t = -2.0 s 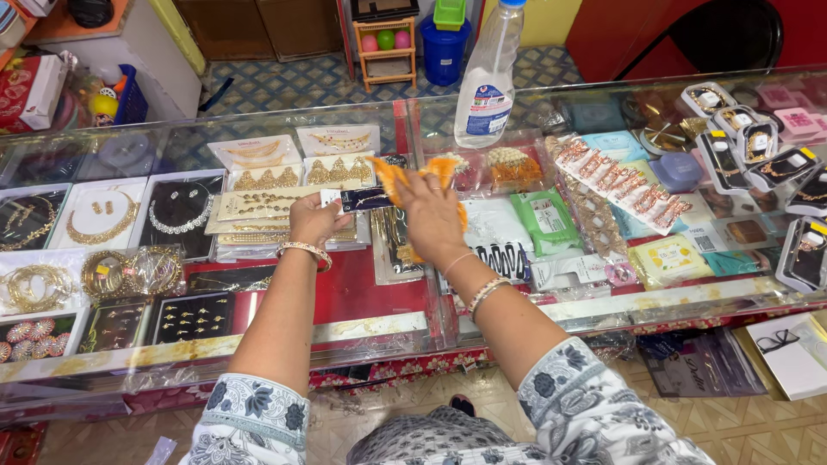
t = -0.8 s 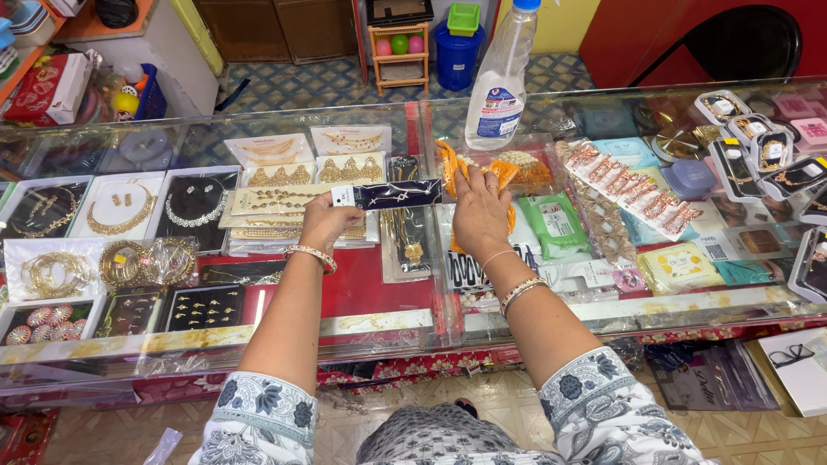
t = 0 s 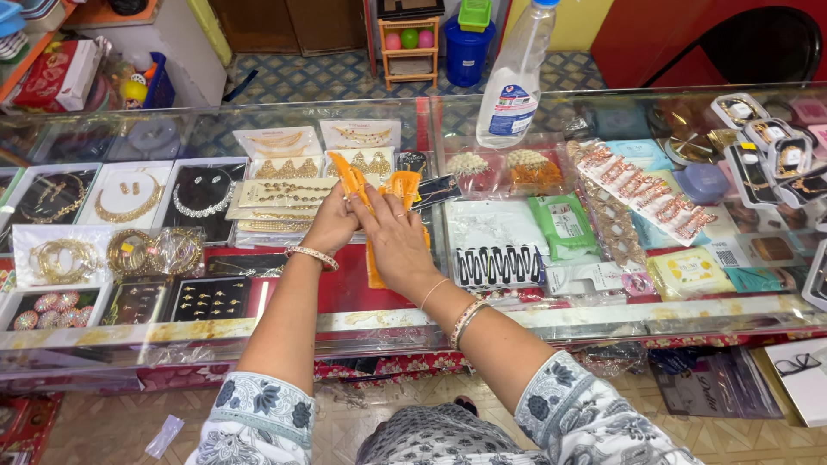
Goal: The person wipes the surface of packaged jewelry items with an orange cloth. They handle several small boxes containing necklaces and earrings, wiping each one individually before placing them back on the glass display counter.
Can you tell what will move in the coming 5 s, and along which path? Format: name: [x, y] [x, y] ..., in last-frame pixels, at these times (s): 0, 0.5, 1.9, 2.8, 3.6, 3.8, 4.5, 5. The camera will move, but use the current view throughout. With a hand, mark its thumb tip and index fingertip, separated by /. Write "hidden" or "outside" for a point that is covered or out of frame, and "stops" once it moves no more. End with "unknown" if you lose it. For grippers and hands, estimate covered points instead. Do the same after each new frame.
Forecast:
orange cloth: [385, 200] [458, 179] [470, 179] [507, 196] stops
dark blue jewelry packet with white tab: [426, 192] [399, 198] [402, 199] [350, 205] [150, 318] [88, 363] [118, 401] [180, 346]
left hand: [367, 209]/[366, 175] [371, 211]/[362, 173] [372, 212]/[370, 177] [279, 187]/[320, 187] [39, 325]/[122, 295] [38, 374]/[64, 346] [100, 408]/[96, 398] [153, 352]/[161, 352]
right hand: [380, 236]/[356, 193] [451, 202]/[442, 164] [465, 209]/[450, 174] [396, 242]/[380, 241] [235, 354]/[200, 334] [178, 390]/[142, 372] [174, 384]/[173, 382] [220, 329]/[225, 328]

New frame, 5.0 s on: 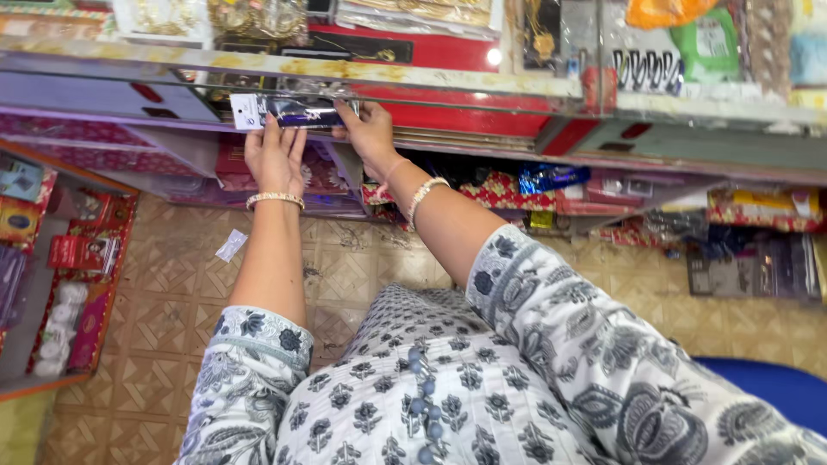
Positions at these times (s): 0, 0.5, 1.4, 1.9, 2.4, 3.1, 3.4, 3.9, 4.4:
dark blue jewelry packet with white tab: [295, 112] [337, 60] [384, 35] [382, 35] [378, 38] stops
left hand: [268, 114]/[273, 119] [312, 80]/[283, 70] [379, 63]/[363, 23] [392, 58]/[376, 19] [389, 49]/[373, 16] [385, 49]/[366, 18] [380, 48]/[361, 18] [398, 48]/[383, 12] [392, 54]/[385, 17]
right hand: [338, 99]/[339, 102] [385, 76]/[385, 68] [422, 49]/[438, 43] [420, 41]/[432, 37] [419, 50]/[423, 45] [422, 41]/[426, 41] [421, 44]/[425, 35] [442, 45]/[468, 21] [435, 55]/[442, 25]

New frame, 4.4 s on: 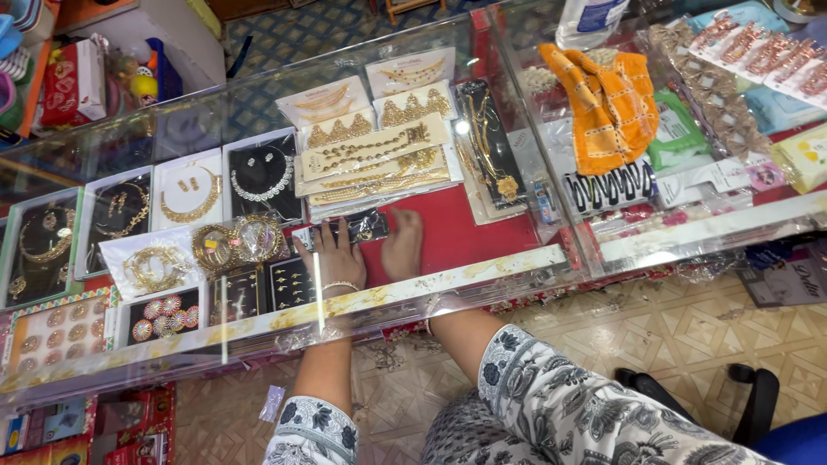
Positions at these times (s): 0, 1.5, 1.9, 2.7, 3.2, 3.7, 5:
orange cloth: [607, 110] [607, 110] [607, 110] [607, 110] [607, 110] [607, 110] [678, 120]
dark blue jewelry packet with white tab: [341, 231] [329, 237] [327, 252] [327, 252] [327, 252] [327, 252] hidden
left hand: [356, 246]/[339, 217] [401, 244]/[389, 208] [407, 264]/[384, 229] [276, 411]/[265, 420] [230, 393]/[218, 389] [458, 254]/[445, 210] [684, 114]/[678, 81]
right hand: [395, 233]/[392, 207] [413, 229]/[431, 188] [387, 273]/[400, 233] [265, 455]/[271, 432] [213, 448]/[224, 414] [452, 258]/[445, 232] [722, 99]/[727, 74]

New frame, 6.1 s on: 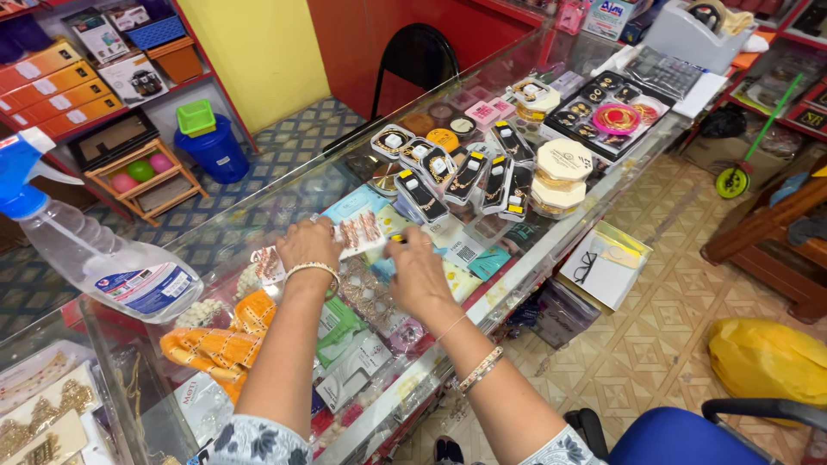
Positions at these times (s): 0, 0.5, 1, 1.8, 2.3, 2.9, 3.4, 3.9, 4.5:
white card of rose-gold hair clips: [323, 245] [286, 236] [299, 233] stops
long necklace box with yellow sticker: [402, 248] [388, 280] [388, 280] [388, 280] [388, 280] [388, 280] [388, 280] [388, 280] [360, 277]
long necklace box with yellow sticker: [420, 195] [392, 204] [379, 210] [379, 210] [379, 210] hidden hidden [376, 218] [387, 232]
long necklace box with yellow sticker: [467, 177] [467, 177] [467, 177] [425, 212] [431, 217] stops
long necklace box with yellow sticker: [496, 183] [496, 183] [497, 184] [449, 225] [454, 234] stops
long necklace box with yellow sticker: [518, 192] [518, 192] [518, 192] [518, 192] [504, 189] [488, 212] stops
long necklace box with yellow sticker: [509, 141] [509, 141] [509, 141] [509, 141] [509, 141] [505, 141] [459, 158] [457, 176] [457, 176]
small square earring box: [438, 167] [438, 167] [442, 172] [407, 190] stops
left hand: [342, 247]/[327, 229] [307, 224]/[296, 205] [445, 193]/[448, 167] [414, 245]/[424, 217] [418, 244]/[406, 206] [429, 216]/[413, 182] [427, 226]/[409, 191] [355, 249]/[362, 223] [338, 279]/[334, 243]
right hand: [399, 281]/[388, 259] [385, 241]/[402, 217] [474, 202]/[492, 168] [429, 263]/[444, 225] [462, 215]/[489, 191] [464, 165]/[491, 146] [437, 186]/[443, 174] [374, 244]/[372, 212] [362, 300]/[366, 256]

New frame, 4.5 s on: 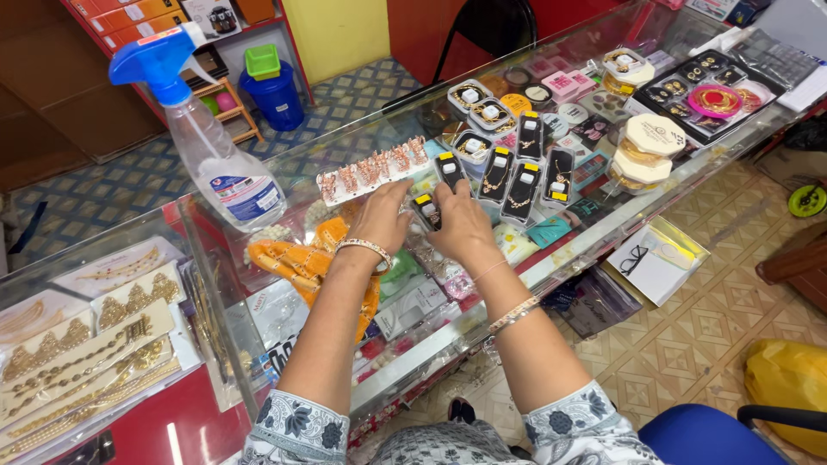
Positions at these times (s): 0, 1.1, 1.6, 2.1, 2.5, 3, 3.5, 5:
orange cloth: [308, 269] [282, 266] [138, 343] [190, 301] [160, 329] [157, 330] [202, 301] [179, 311]
long necklace box with yellow sticker: [429, 214] [190, 314] [136, 370] [150, 350] [125, 362] [132, 355] [141, 348] [150, 340]
left hand: [409, 213]/[409, 179] [201, 336]/[170, 312] [171, 362]/[144, 346] [173, 363]/[139, 352] [162, 350]/[138, 343] [152, 345]/[131, 337] [168, 361]/[132, 341] [176, 352]/[158, 336]
right hand: [427, 237]/[437, 196] [291, 299]/[284, 262] [163, 367]/[122, 336] [174, 318]/[168, 285] [137, 356]/[132, 316] [126, 364]/[127, 322] [173, 300]/[187, 283] [141, 324]/[145, 300]

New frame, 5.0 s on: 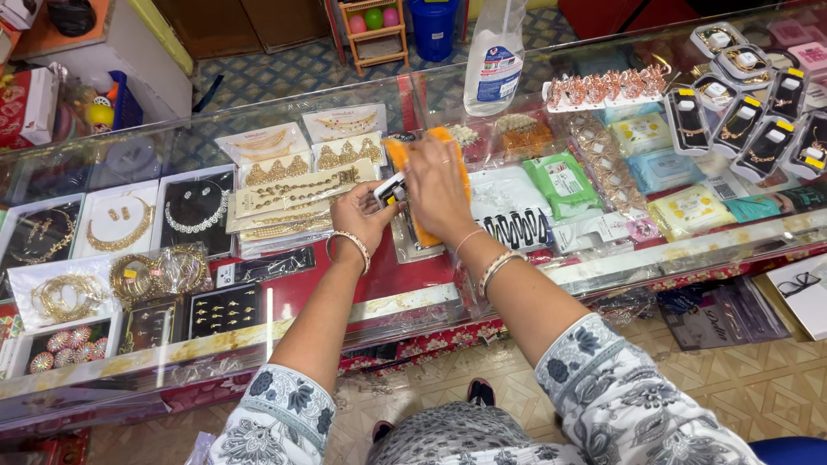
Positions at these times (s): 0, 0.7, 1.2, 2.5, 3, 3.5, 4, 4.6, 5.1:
orange cloth: [429, 168] [430, 172] [428, 170] [436, 172] [411, 174] [421, 175] [422, 190] [431, 167] [415, 177]
long necklace box with yellow sticker: [392, 189] [391, 187] [393, 186] [398, 180] [421, 167] [402, 189] [404, 183] [397, 193] [389, 199]
left hand: [401, 207]/[391, 189] [399, 208]/[390, 191] [403, 205]/[392, 190] [398, 196]/[392, 177] [400, 207]/[359, 155] [399, 208]/[362, 156] stops
right hand: [407, 168]/[409, 150] [411, 158]/[415, 139] [414, 157]/[416, 136] [431, 163]/[433, 149] [394, 207]/[388, 188] [401, 205]/[402, 191] [402, 206]/[405, 194] [411, 185]/[406, 152] [399, 193]/[394, 161]

